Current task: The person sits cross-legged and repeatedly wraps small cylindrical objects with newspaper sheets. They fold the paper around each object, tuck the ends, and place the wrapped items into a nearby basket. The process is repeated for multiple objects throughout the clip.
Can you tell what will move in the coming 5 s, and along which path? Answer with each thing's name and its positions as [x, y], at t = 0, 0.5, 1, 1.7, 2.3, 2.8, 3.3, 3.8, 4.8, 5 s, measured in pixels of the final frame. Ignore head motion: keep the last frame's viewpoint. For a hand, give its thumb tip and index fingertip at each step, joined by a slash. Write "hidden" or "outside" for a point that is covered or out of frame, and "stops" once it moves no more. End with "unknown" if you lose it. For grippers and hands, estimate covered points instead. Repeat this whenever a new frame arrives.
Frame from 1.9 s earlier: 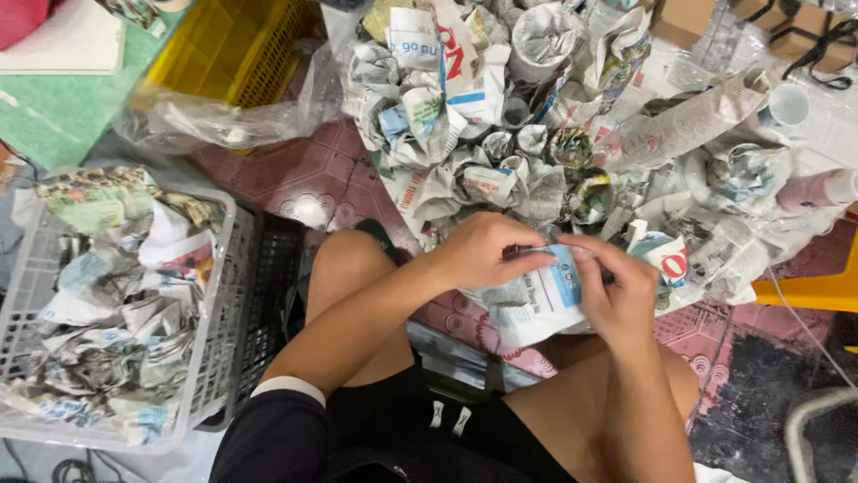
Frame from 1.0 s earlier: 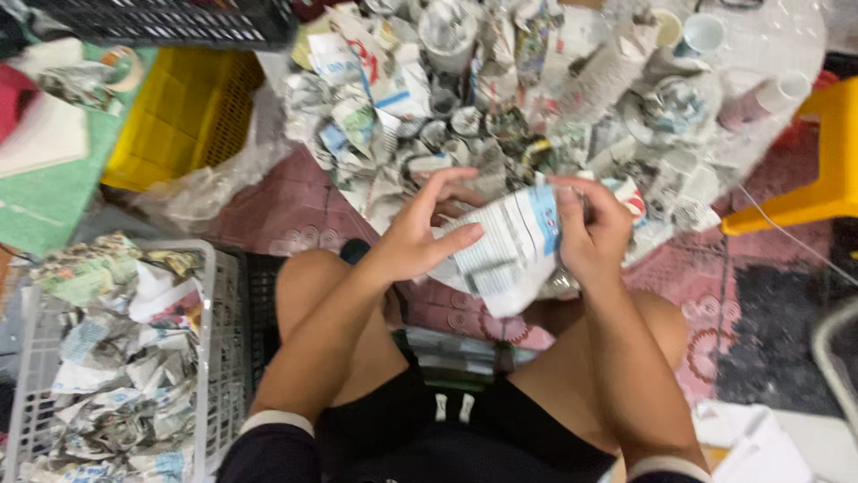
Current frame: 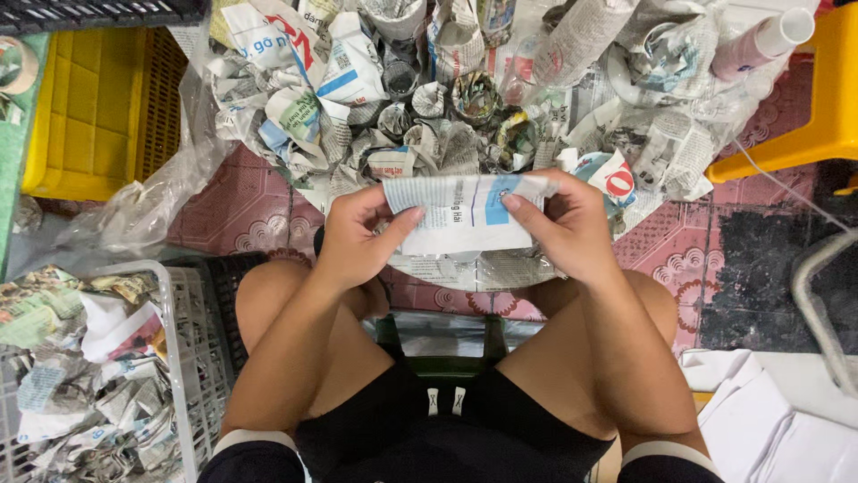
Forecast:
small newspaper piece with blue print: [463, 212] [449, 236] [465, 206] [464, 241] [456, 215] [463, 205] [467, 215] [463, 196] [462, 205] [452, 217]
left hand: [414, 217]/[421, 199] [384, 221]/[404, 236] [430, 211]/[436, 170] [426, 226]/[451, 220] [421, 210]/[414, 162] [451, 221]/[451, 194] [435, 213]/[459, 203] [450, 198]/[456, 174] [452, 215]/[445, 204] [457, 223]/[451, 219]
right hand: [511, 203]/[511, 186] [529, 217]/[515, 224] [472, 213]/[470, 199] [489, 222]/[477, 217] [479, 225]/[480, 206] [483, 214]/[486, 200] [484, 198]/[485, 192] [498, 196]/[473, 194] [479, 207]/[484, 204] [471, 214]/[479, 217]

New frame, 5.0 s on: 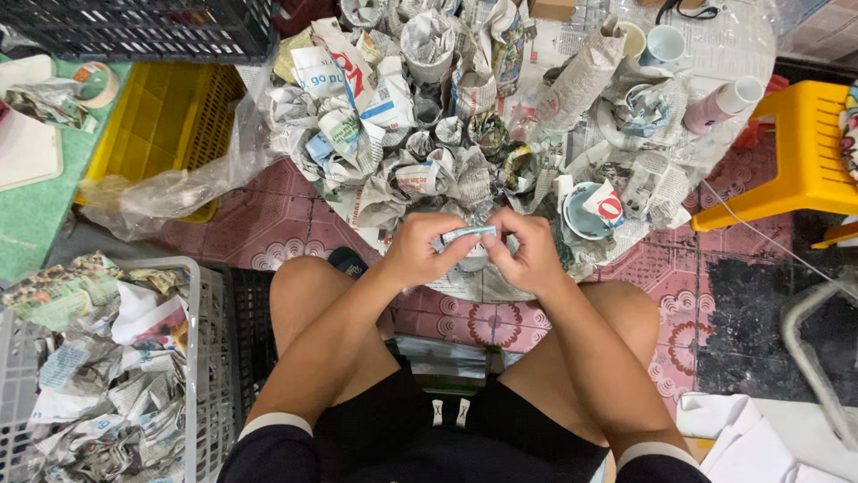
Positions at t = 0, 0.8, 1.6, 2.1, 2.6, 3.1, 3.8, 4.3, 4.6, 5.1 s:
small newspaper piece with blue print: [469, 235] [446, 246] [154, 389] hidden hidden hidden hidden hidden hidden hidden
large black-and-white newspaper sheet: [579, 81] [579, 81] [579, 81] [579, 81] [579, 81] [579, 81] [579, 81] [579, 81] [579, 81] [576, 107]
left hand: [474, 239]/[468, 237] [438, 253]/[429, 246] [138, 398]/[131, 393] [218, 344]/[222, 329] [384, 327]/[393, 322] [495, 337]/[499, 328] [502, 328]/[513, 315] [534, 259]/[557, 251] [509, 234]/[525, 213] [503, 246]/[514, 218]
right hand: [486, 234]/[492, 237] [460, 240]/[479, 253] [295, 399]/[314, 435] [318, 401]/[336, 429] [478, 315]/[461, 349] [476, 345]/[466, 335] [517, 251]/[521, 251] [541, 185]/[552, 157] [575, 126]/[623, 86] [569, 122]/[608, 81]

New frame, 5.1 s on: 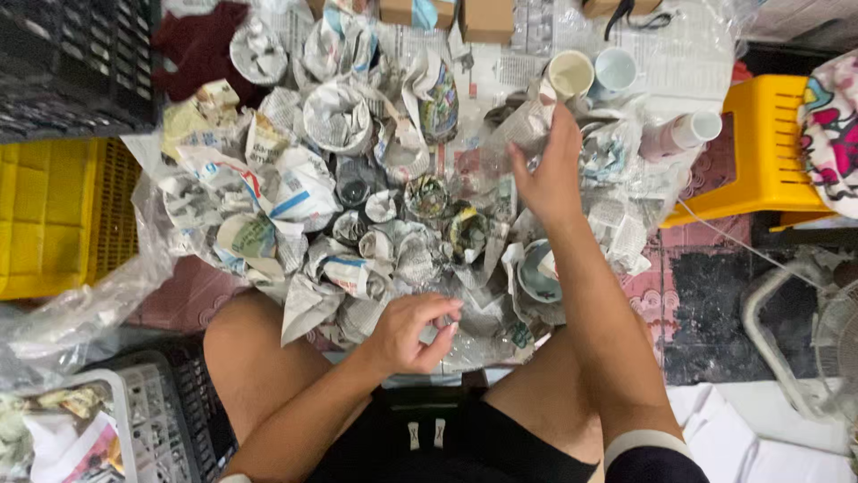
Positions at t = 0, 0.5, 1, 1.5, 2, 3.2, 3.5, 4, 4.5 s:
large black-and-white newspaper sheet: [520, 131] [529, 130] [539, 140] [553, 166] [378, 262] [465, 315] [471, 313] [435, 295] [472, 288]
left hand: [451, 321]/[457, 300] [463, 318]/[461, 288] [459, 305]/[471, 277] [460, 305]/[472, 292] [349, 257]/[399, 233] [456, 348]/[461, 267] [454, 351]/[464, 273] [396, 253]/[440, 247] [453, 297]/[464, 259]
right hand: [514, 141]/[556, 93] [520, 145]/[570, 96] [525, 159]/[563, 116] [537, 229]/[584, 190] [440, 329]/[436, 299] [530, 359]/[483, 297] [534, 306]/[517, 283] [477, 260]/[478, 220] [500, 270]/[506, 259]

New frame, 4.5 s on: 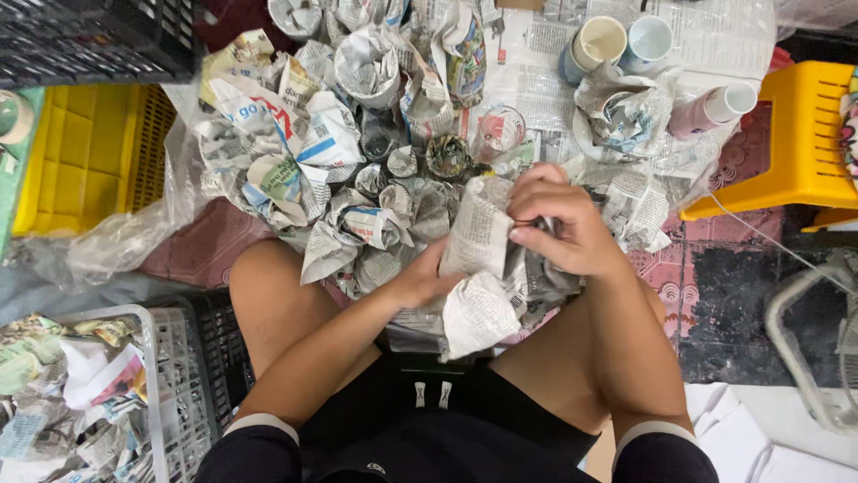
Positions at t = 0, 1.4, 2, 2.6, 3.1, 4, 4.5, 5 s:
large black-and-white newspaper sheet: [483, 255] [442, 201] [464, 310] [482, 291] [480, 283] [448, 251] [548, 206] [468, 194]
tall clear ribbed glass: hidden [531, 225] [617, 125] [576, 125] [576, 120] stops
left hand: [464, 268]/[478, 235] [379, 223]/[394, 201] [416, 278]/[443, 264] [443, 261]/[466, 246] [434, 250]/[457, 234] [383, 215]/[406, 192] [420, 232]/[399, 160] [397, 195]/[406, 189]
right hand: [511, 236]/[517, 226] [551, 252]/[555, 236] [604, 150]/[619, 147] [568, 120]/[580, 112] [544, 128]/[560, 122] [502, 234]/[520, 190] [583, 202]/[562, 186] [549, 207]/[537, 191]

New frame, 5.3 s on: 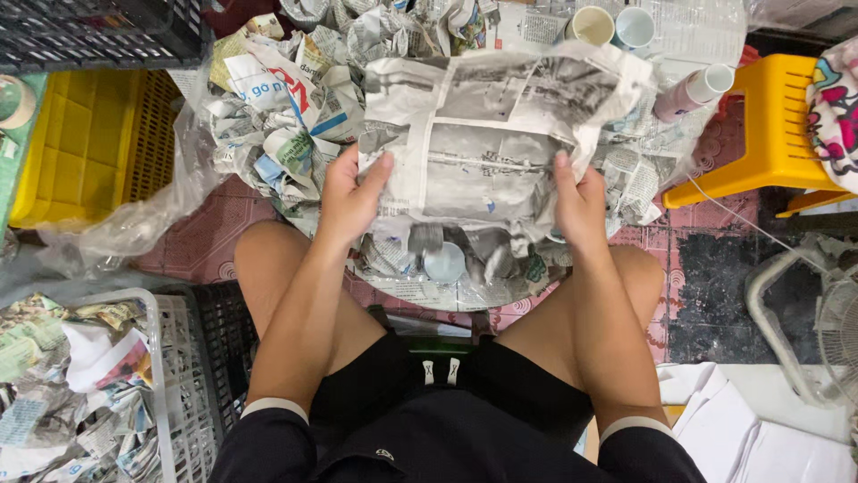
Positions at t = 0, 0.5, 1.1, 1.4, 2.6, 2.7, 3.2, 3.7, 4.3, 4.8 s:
large black-and-white newspaper sheet: [489, 141] [460, 132] [457, 209] [452, 180] [442, 224] [443, 227] [438, 209] [410, 210] [463, 204] [428, 236]
left hand: [389, 156]/[395, 145] [396, 162]/[395, 147] [374, 163]/[364, 165] [320, 135]/[357, 120] [413, 193]/[421, 187] [410, 186]/[416, 178] [360, 131]/[357, 114] [478, 207]/[471, 198] [376, 165]/[374, 162] [398, 188]/[400, 182]
right hand: [562, 156]/[550, 169] [542, 171]/[546, 152] [551, 179]/[554, 182] [558, 175]/[546, 169] [480, 214]/[477, 193] [489, 200]/[490, 192] [512, 201]/[514, 195] [497, 206]/[494, 203] [559, 172]/[558, 174] [484, 232]/[480, 218]

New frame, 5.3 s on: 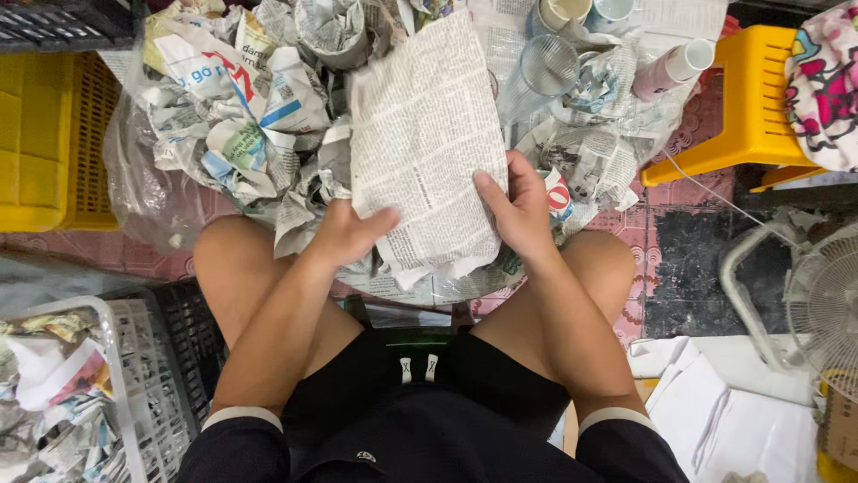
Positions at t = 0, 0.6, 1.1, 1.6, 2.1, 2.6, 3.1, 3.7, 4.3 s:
large black-and-white newspaper sheet: [429, 148] [431, 151] [438, 206] [463, 216] [461, 246] [484, 243] [483, 217] [457, 221] [457, 174]
left hand: [393, 209]/[399, 181] [401, 198]/[399, 170] [390, 198]/[391, 165] [419, 235]/[421, 226] [459, 250]/[451, 235] [482, 253]/[468, 219] [468, 240]/[464, 219] [415, 193]/[405, 216] [422, 207]/[420, 198]
right hand: [479, 178]/[481, 167] [485, 172]/[485, 163] [487, 199]/[491, 179] [503, 176]/[516, 154] [480, 228]/[489, 201] [520, 180]/[520, 181] [517, 182]/[520, 182] [493, 201]/[493, 182] [476, 211]/[477, 183]

